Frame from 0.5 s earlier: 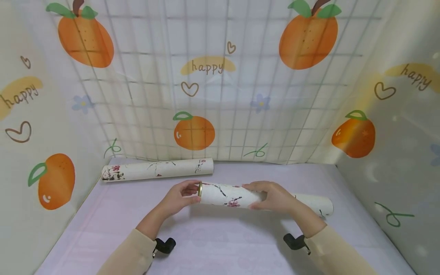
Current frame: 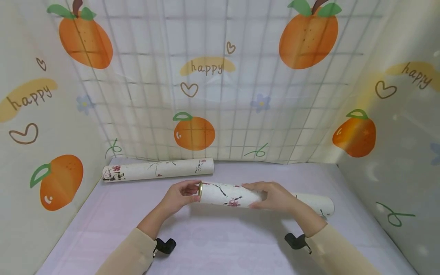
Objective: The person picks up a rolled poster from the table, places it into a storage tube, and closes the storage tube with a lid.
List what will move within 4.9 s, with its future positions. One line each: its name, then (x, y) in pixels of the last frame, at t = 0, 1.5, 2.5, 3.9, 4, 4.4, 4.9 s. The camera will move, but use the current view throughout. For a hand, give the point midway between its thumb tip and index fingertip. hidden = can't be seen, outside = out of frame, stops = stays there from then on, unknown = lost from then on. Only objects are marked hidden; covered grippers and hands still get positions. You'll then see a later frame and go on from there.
white floral storage tube: (266, 199) (268, 197) (267, 199) (267, 199) (267, 199) (268, 200) (276, 195)
round gold tube lid: (200, 191) (203, 187) (201, 190) (201, 190) (201, 190) (203, 194) (210, 192)
left hand: (216, 187) (219, 183) (217, 187) (216, 186) (216, 186) (215, 187) (205, 187)

